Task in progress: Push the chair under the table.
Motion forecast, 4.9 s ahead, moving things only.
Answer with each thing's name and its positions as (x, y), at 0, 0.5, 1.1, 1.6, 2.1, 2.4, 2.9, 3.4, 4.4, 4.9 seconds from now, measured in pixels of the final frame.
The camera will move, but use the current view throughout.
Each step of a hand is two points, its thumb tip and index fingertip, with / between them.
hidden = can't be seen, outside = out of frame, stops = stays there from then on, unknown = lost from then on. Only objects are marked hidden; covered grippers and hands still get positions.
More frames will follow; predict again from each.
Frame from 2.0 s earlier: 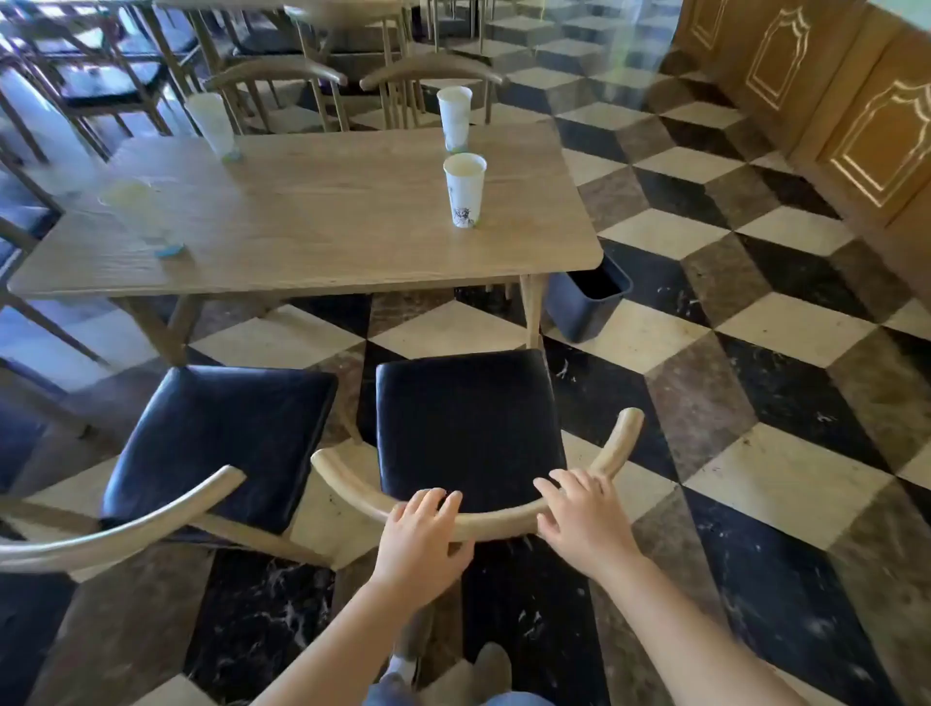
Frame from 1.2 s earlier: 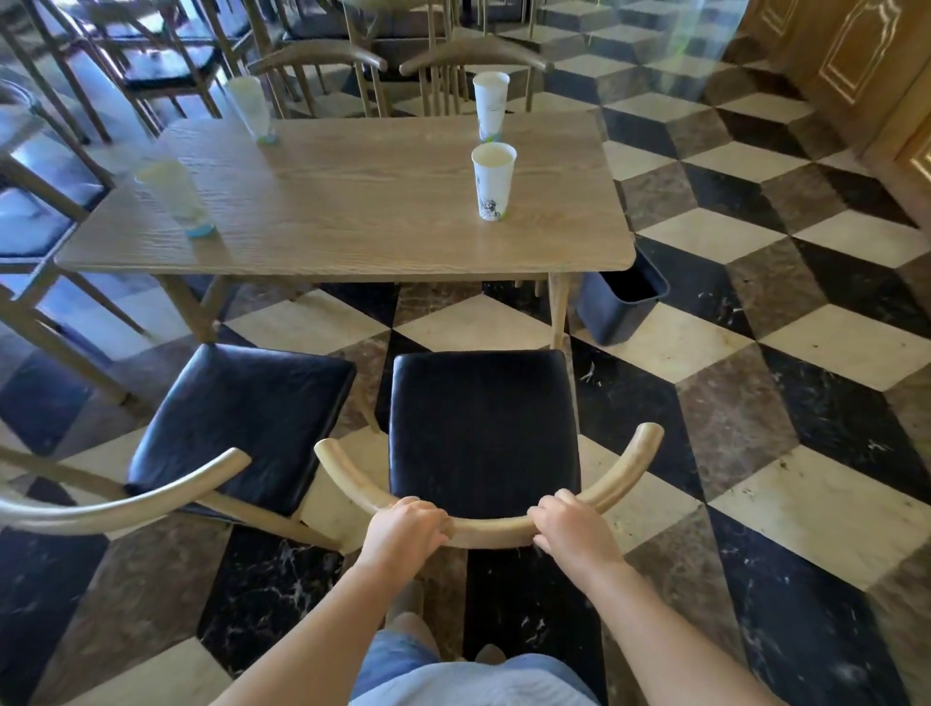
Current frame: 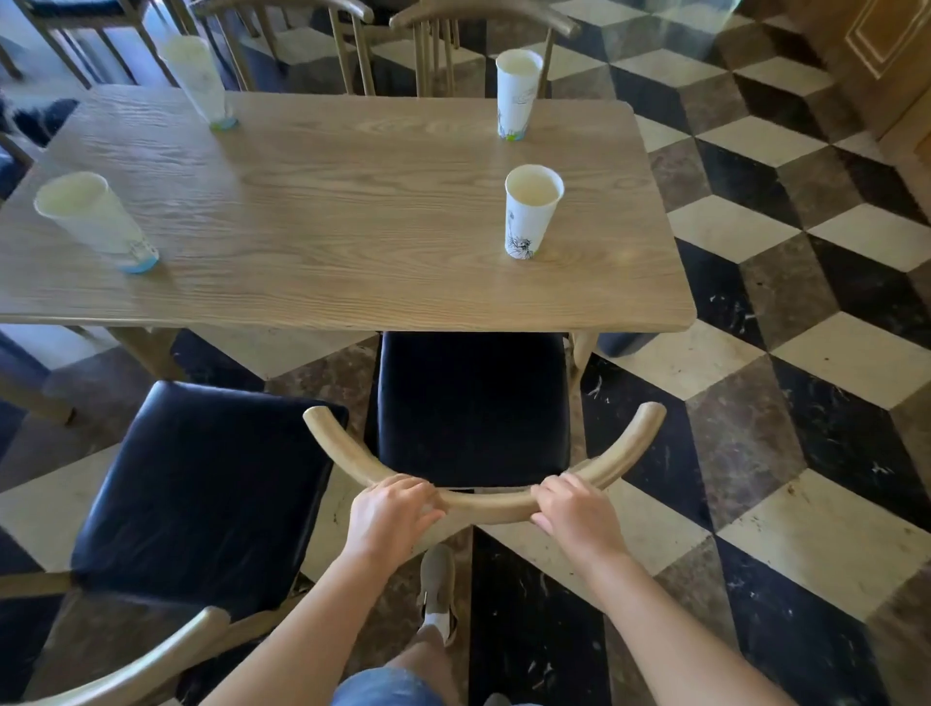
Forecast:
wooden chair with black seat: (474, 429) (470, 416) (470, 399) (469, 388) stops
wooden chair with black seat: (189, 517) (189, 517) (189, 517) (189, 517) (192, 511) (193, 509) (210, 508) (203, 518) (215, 491) (236, 437)
left hand: (440, 524)/(434, 508) (436, 460)/(428, 444) (433, 482)/(432, 432) (355, 659)/(347, 622) outside outside outside outside outside outside
right hand: (538, 539)/(544, 510) (530, 474)/(536, 447) (519, 489)/(527, 448) (434, 632)/(443, 582) outside/(124, 703) outside outside outside (43, 704)/(38, 675) (155, 558)/(137, 537)

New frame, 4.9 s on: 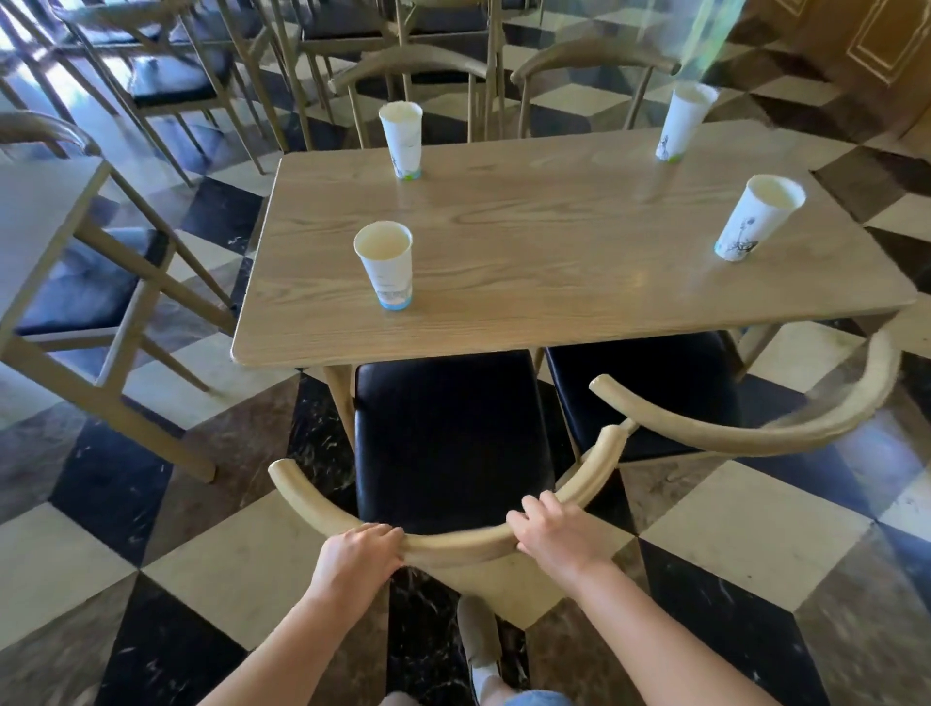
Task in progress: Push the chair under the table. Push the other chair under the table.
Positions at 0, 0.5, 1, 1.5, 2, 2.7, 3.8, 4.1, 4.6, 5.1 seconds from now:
wooden chair with black seat: (454, 463) (447, 440) (434, 420) (430, 419) (410, 408) stops
left hand: (396, 602)/(400, 563) (384, 523)/(387, 499) (386, 454)/(387, 438) (391, 465)/(388, 434) (344, 478)/(331, 453) (70, 434)/(60, 408) (95, 196)/(87, 179) (112, 145)/(107, 130) (169, 91)/(168, 83) (222, 32)/(222, 24)
right hand: (540, 565)/(535, 543) (525, 516)/(517, 489) (499, 480)/(502, 455) (481, 456)/(488, 437) (390, 440)/(396, 415) (138, 403)/(156, 380) (154, 197)/(165, 182) (155, 146)/(170, 137) (201, 92)/(215, 88) (254, 37)/(265, 36)

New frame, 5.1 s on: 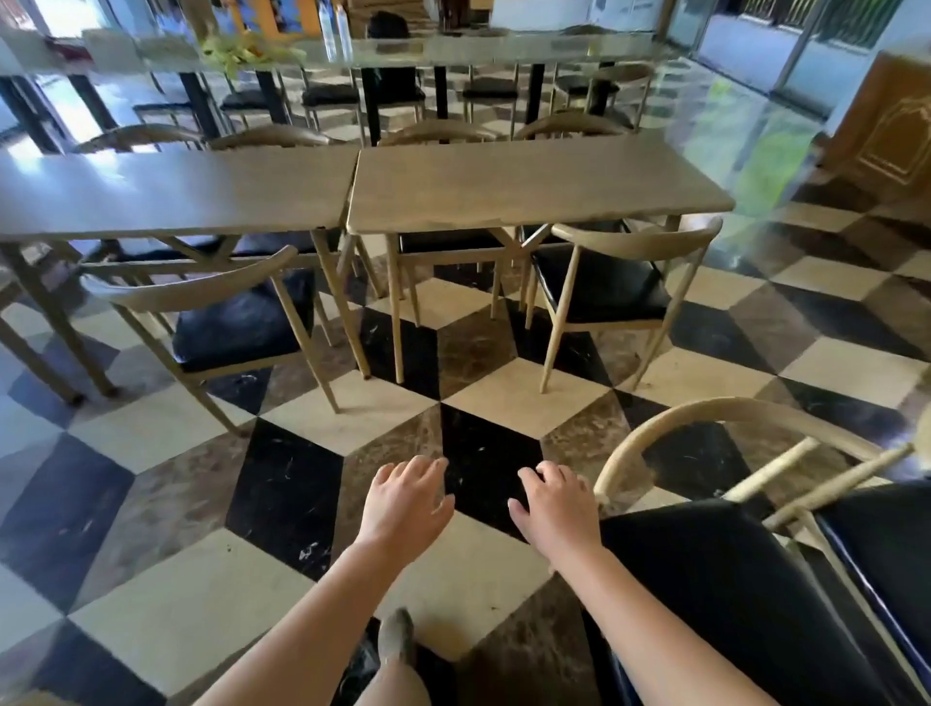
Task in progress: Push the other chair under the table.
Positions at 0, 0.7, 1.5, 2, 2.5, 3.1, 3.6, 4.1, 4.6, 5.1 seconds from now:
wooden chair with black seat: (727, 568) (727, 568) (727, 568) (727, 568) (706, 551) (712, 573) (742, 654) outside outside outside
left hand: (451, 499)/(442, 465) (558, 312)/(569, 298) (739, 356)/(769, 362) (753, 363)/(779, 380) (716, 391)/(731, 411) (727, 396)/(743, 409) (767, 461)/(788, 475) (807, 520)/(834, 539) (839, 566)/(870, 588) (866, 549)/(902, 580)
right hand: (511, 494)/(522, 472) (593, 346)/(612, 345) (728, 401)/(752, 412) (685, 395)/(706, 413) (644, 405)/(666, 417) (655, 419)/(674, 418) (683, 481)/(708, 487) (711, 552)/(743, 556) (734, 591)/(769, 600) (823, 576)/(842, 611)

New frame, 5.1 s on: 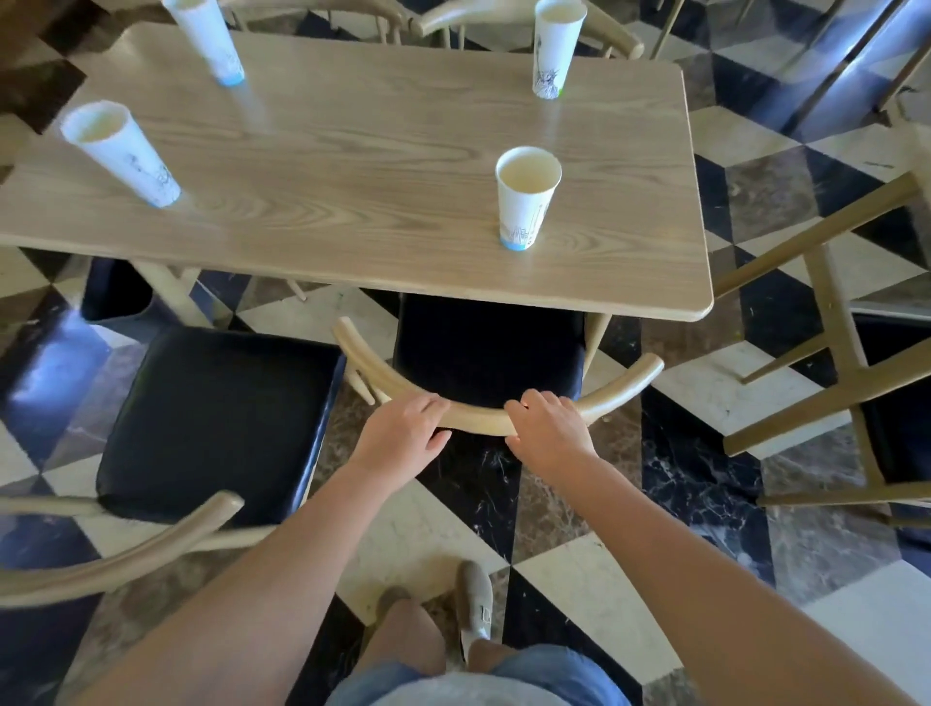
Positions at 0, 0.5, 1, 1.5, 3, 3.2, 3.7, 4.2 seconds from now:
wooden chair with black seat: (215, 440) (215, 440) (203, 433) (216, 436) (238, 406) (248, 383) (264, 357) (269, 349)
left hand: (439, 438)/(438, 405) (267, 498)/(250, 465) (14, 650)/outside outside (11, 505)/(30, 468) (45, 463)/(66, 431) (94, 393)/(108, 364) (106, 385)/(110, 355)
right hand: (506, 430)/(510, 402) (331, 459)/(329, 431) (108, 599)/(120, 549) (57, 598)/(79, 544) (117, 552)/(130, 505) (126, 501)/(140, 471) (180, 425)/(187, 398) (188, 373)/(207, 360)

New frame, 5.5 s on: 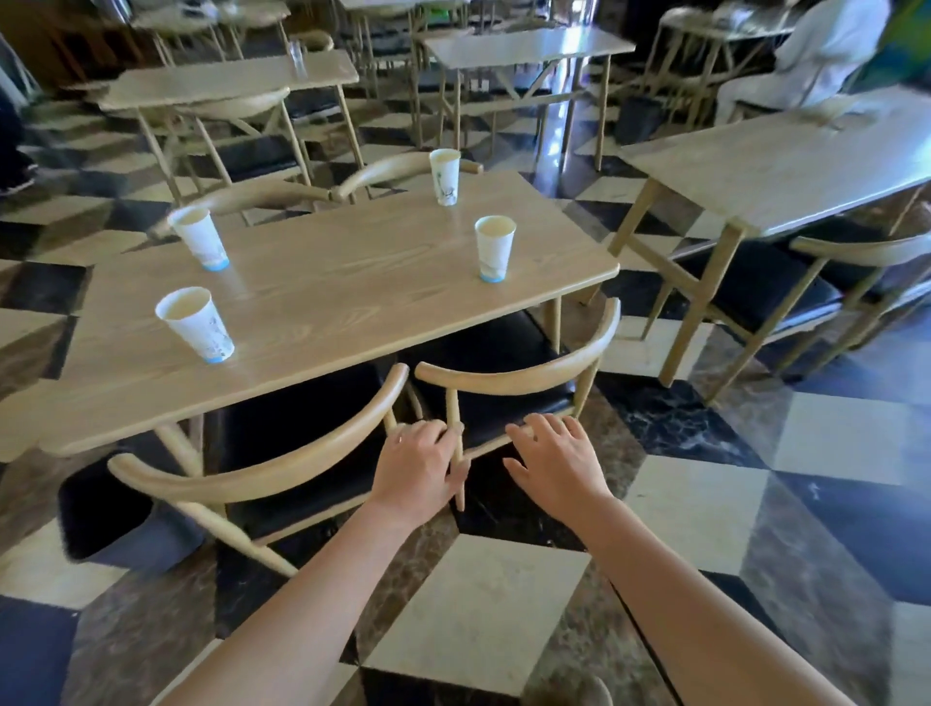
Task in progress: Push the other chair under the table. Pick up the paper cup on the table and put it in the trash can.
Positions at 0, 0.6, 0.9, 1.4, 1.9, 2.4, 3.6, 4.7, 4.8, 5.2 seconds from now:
white paper cup: (445, 176) (445, 176) (445, 176) (445, 176) (445, 176) (445, 176) (443, 173) (478, 144) (485, 140) (494, 127)
white paper cup: (495, 247) (495, 247) (495, 247) (495, 247) (495, 247) (495, 247) (489, 246) (482, 160) (484, 155) (494, 134)
left hand: (466, 462)/(456, 429) (683, 367)/(655, 352) (694, 297)/(672, 284) (685, 234)/(662, 233) (655, 195)/(634, 191) (576, 180)/(560, 178) (507, 210)/(493, 210) (500, 140)/(500, 150) (501, 138)/(502, 146) (507, 117)/(504, 123)
right hand: (507, 459)/(513, 428) (704, 383)/(707, 364) (714, 306)/(714, 290) (703, 243)/(700, 229) (669, 178)/(656, 168) (586, 151)/(573, 146) (477, 166)/(462, 157) (494, 130)/(502, 126) (501, 128)/(507, 124) (510, 119)/(512, 113)

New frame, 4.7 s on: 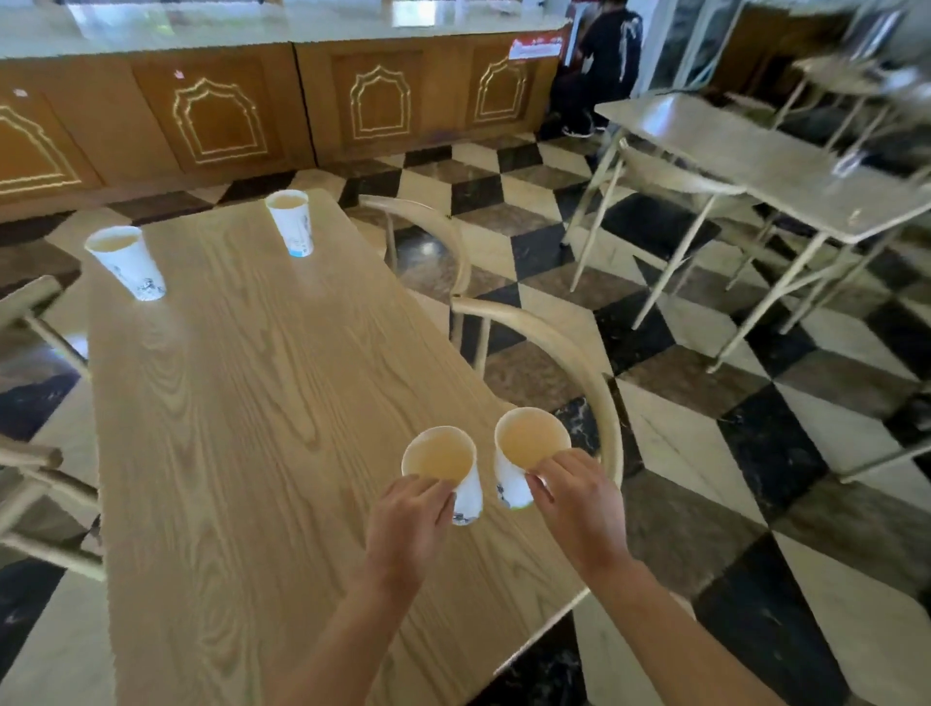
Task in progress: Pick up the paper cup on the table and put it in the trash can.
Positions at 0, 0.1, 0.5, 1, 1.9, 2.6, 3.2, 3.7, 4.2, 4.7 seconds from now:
white paper cup: (527, 454) (555, 469) (669, 482) (786, 455) (714, 278) (583, 185) (465, 135) (391, 121) (324, 119) (253, 136)
white paper cup: (445, 472) (481, 474) (603, 485) (707, 446) (673, 276) (568, 196) (453, 139) (381, 133) (319, 133) (246, 155)
left hand: (446, 494)/(450, 504) (480, 497)/(482, 508) (619, 500)/(620, 499) (726, 459)/(732, 452) (692, 270)/(691, 268) (588, 176)/(584, 186) (468, 115)/(467, 126) (394, 111)/(397, 121) (338, 117)/(333, 108) (266, 141)/(260, 130)
right hand: (540, 478)/(547, 492) (569, 493)/(577, 506) (682, 515)/(692, 517) (813, 464)/(817, 475) (733, 284)/(740, 277) (603, 170)/(606, 178) (481, 130)/(478, 122) (403, 112)/(406, 108) (336, 109)/(339, 105) (260, 126)/(264, 118)

